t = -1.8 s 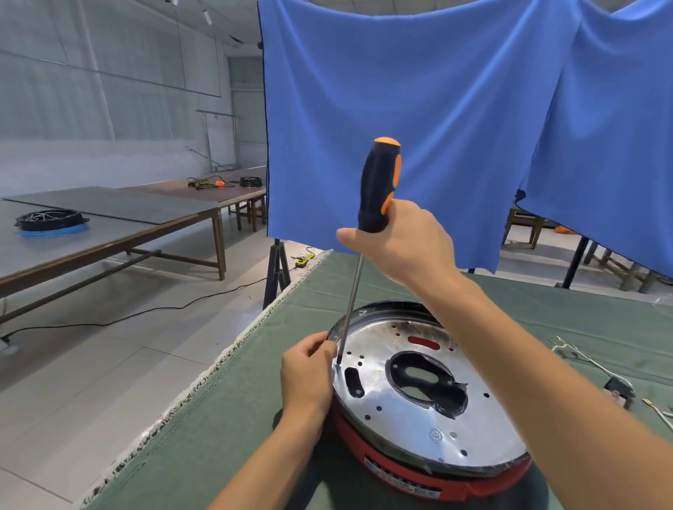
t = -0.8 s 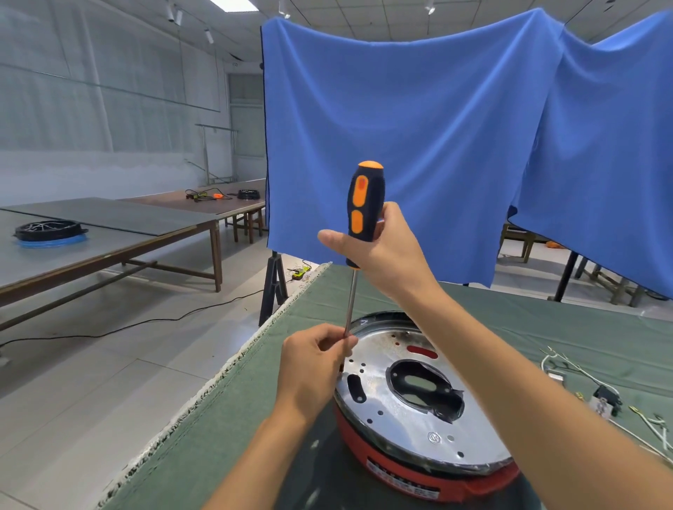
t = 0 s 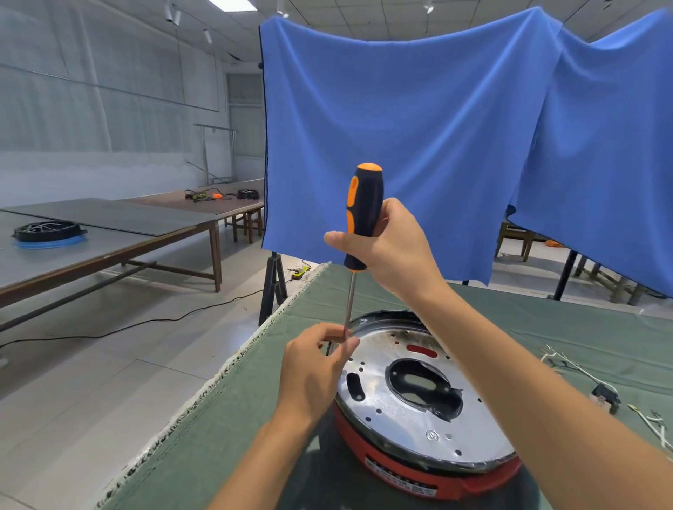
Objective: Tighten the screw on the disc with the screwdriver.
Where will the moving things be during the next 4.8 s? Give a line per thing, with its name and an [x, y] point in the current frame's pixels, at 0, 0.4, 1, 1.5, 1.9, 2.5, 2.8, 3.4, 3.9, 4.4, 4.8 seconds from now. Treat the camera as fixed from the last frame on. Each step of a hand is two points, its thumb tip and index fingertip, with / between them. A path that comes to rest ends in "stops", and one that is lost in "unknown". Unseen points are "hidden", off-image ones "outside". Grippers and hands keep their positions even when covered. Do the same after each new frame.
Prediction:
black and orange screwdriver: [360, 237] [357, 234] [362, 233] [356, 233] [362, 236] [362, 237] [356, 234] [389, 228] [390, 187] [509, 277] [531, 321]
left hand: [355, 332]/[353, 335] [349, 328]/[350, 327] [353, 328]/[351, 346] [351, 332]/[352, 342] [348, 333]/[352, 336] [354, 330]/[355, 341] [331, 354]/[354, 336] [340, 352]/[362, 332] [338, 366]/[357, 330] [431, 379]/[410, 410] [419, 374]/[398, 413]
right hand: [323, 233]/[354, 224] [328, 233]/[351, 234] [322, 223]/[362, 227] [322, 234]/[351, 240] [330, 235]/[360, 242] [335, 238]/[352, 242] [334, 236]/[357, 245] [360, 222]/[385, 235] [366, 182]/[394, 187] [473, 274]/[483, 273] [541, 352]/[499, 291]

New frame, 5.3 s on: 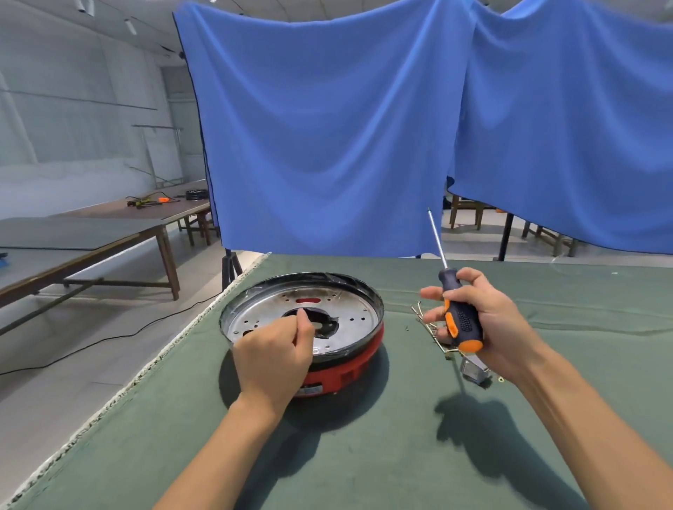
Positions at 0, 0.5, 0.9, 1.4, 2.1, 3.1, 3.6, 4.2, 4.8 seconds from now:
black and orange screwdriver: [454, 298] [428, 327] [421, 319] [426, 327] [404, 305] [403, 295] [373, 319] [374, 321] [380, 321]
round red base with metal disc: [303, 332] [292, 328] [289, 328] [291, 332] [373, 417] [373, 394] stops
left hand: [299, 310]/[291, 354] [299, 320]/[291, 360] [303, 325]/[294, 363] [307, 329]/[291, 365] [352, 381]/[321, 411] [355, 270]/[357, 283] [262, 261]/[273, 258] [262, 262]/[273, 259] [267, 256]/[278, 253]
right hand: [440, 299]/[444, 280] [398, 323]/[411, 330] [412, 321]/[410, 313] [401, 327]/[411, 329] [362, 307]/[376, 319] [369, 270]/[375, 298] [349, 322]/[357, 331] [348, 325]/[353, 333] [352, 318]/[358, 336]

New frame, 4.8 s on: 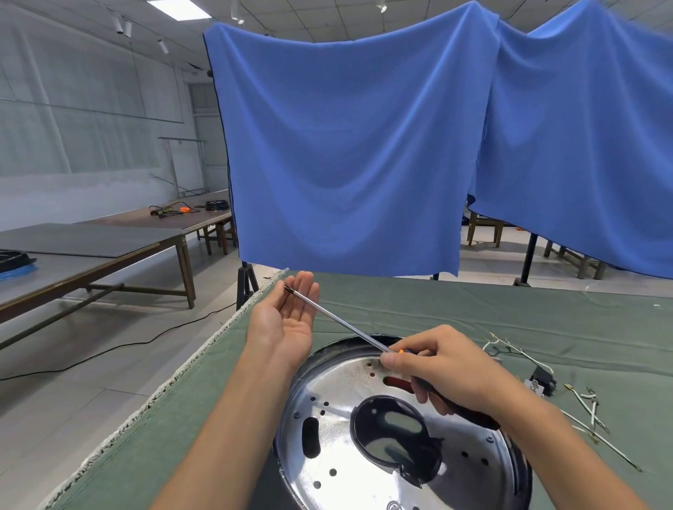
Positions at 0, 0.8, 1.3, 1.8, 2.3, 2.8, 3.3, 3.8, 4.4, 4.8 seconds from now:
black and orange screwdriver: [408, 358] [408, 356] [438, 298] [447, 274] [418, 235] [468, 238] [452, 241] [437, 250] [386, 243] [390, 248]
round red base with metal disc: [400, 437] [400, 437] [400, 437] [400, 437] [400, 437] [397, 436] [396, 450] stops
small dark screw: [287, 287] [309, 268] [316, 312] [343, 325] [368, 338] [392, 351] [386, 352] [376, 364] [376, 371] [375, 373]
left hand: [288, 280]/[300, 278] [356, 301]/[373, 310] [372, 296]/[382, 308] [389, 306]/[381, 318] [383, 298]/[392, 310] [377, 367]/[366, 319] [357, 358]/[345, 342] [354, 363]/[353, 334] [354, 367]/[353, 341] [389, 322]/[380, 329]
right hand: [378, 353]/[382, 372] [401, 332]/[378, 342] [393, 300]/[397, 288] [400, 286]/[408, 289] [386, 271]/[385, 289] [436, 266]/[427, 281] [424, 269]/[415, 286] [412, 278]/[404, 294] [367, 278]/[382, 291] [363, 274]/[391, 287]

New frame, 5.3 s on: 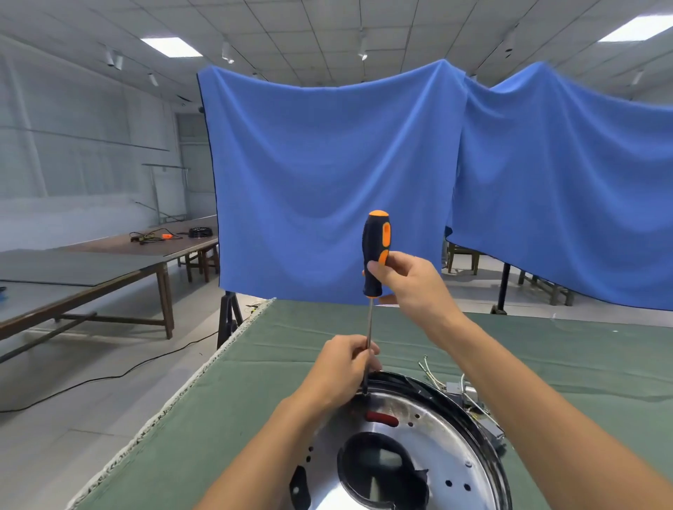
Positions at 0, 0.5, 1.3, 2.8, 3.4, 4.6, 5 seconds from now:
left hand: [367, 352]/[379, 356] [371, 346]/[378, 358] [377, 354]/[375, 366] [367, 361]/[375, 371] [343, 387]/[372, 373] [342, 386]/[371, 381] [342, 386]/[369, 380]
right hand: [366, 264]/[364, 267] [348, 259]/[360, 264] [345, 257]/[376, 267] [355, 270]/[375, 270] [350, 274]/[364, 270] [357, 272]/[379, 287] [360, 275]/[373, 285]

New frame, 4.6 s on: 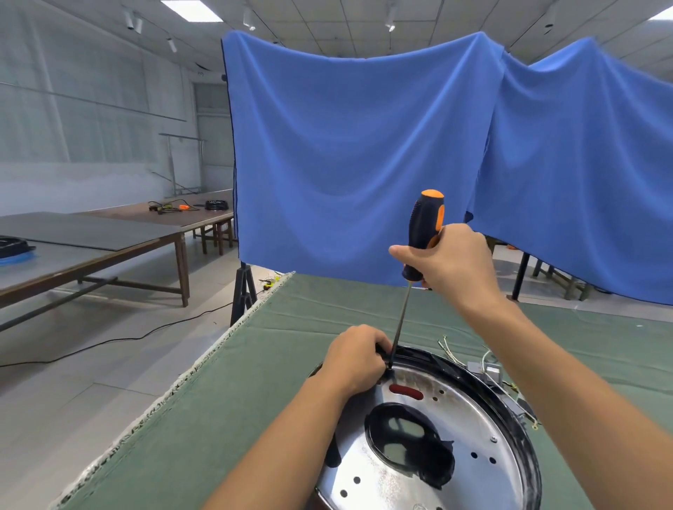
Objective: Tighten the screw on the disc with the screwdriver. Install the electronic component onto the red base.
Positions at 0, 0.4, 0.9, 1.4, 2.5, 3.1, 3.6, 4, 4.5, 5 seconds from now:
black and orange screwdriver: [416, 258] [422, 260] [452, 237] [471, 336] [553, 485] [508, 441] stops
round red base with metal disc: [417, 444] [418, 446] [417, 444] [412, 441] [384, 460] [396, 342] [375, 319] [360, 348] [364, 325] [359, 343]
left hand: [368, 357]/[396, 354] [368, 356]/[393, 353] [370, 355]/[393, 353] [367, 353]/[387, 356] [379, 365]/[388, 376] [372, 262]/[392, 297] [347, 270]/[366, 280] [302, 338]/[333, 325] [329, 355]/[287, 330] [321, 343]/[276, 310]
right hand: [393, 245]/[414, 262] [396, 248]/[408, 259] [421, 217]/[438, 235] [456, 339]/[451, 326] [472, 368]/[504, 420] [462, 315]/[460, 299] [411, 340]/[406, 314] [391, 369]/[393, 347] [419, 403]/[415, 394] [401, 406]/[404, 395]

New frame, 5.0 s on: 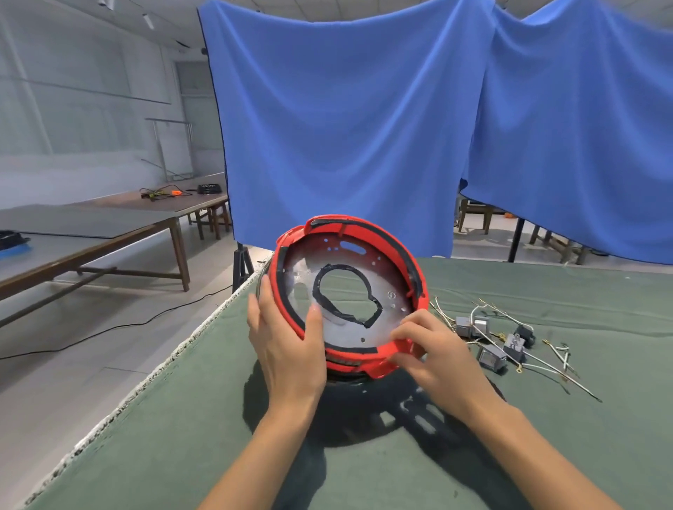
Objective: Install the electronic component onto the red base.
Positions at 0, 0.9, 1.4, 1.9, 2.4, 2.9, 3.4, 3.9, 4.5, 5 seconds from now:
round red base with metal disc: [346, 298] [368, 328] [350, 330] [350, 327] [349, 331] [360, 331] [357, 316] [354, 334] stops
small grey electronic component: [491, 359] [491, 343] [491, 335] [415, 322] [415, 319] [428, 314] [417, 300] [425, 327] [419, 322] [423, 336]
left hand: [310, 301]/[265, 273] [377, 314]/[365, 347] [348, 314]/[337, 349] [398, 336]/[393, 323] [334, 335]/[350, 332] [355, 342]/[360, 336] [345, 310]/[350, 301] [370, 342]/[374, 340] [415, 328]/[418, 305] [393, 335]/[383, 321]
right hand: [391, 357]/[393, 346] [487, 335]/[475, 326] [483, 335]/[480, 330] [417, 315]/[415, 312] [419, 309]/[415, 312] [432, 312]/[428, 312] [424, 299]/[416, 295] [430, 319]/[428, 316] [427, 321]/[425, 317] [420, 337]/[419, 336]

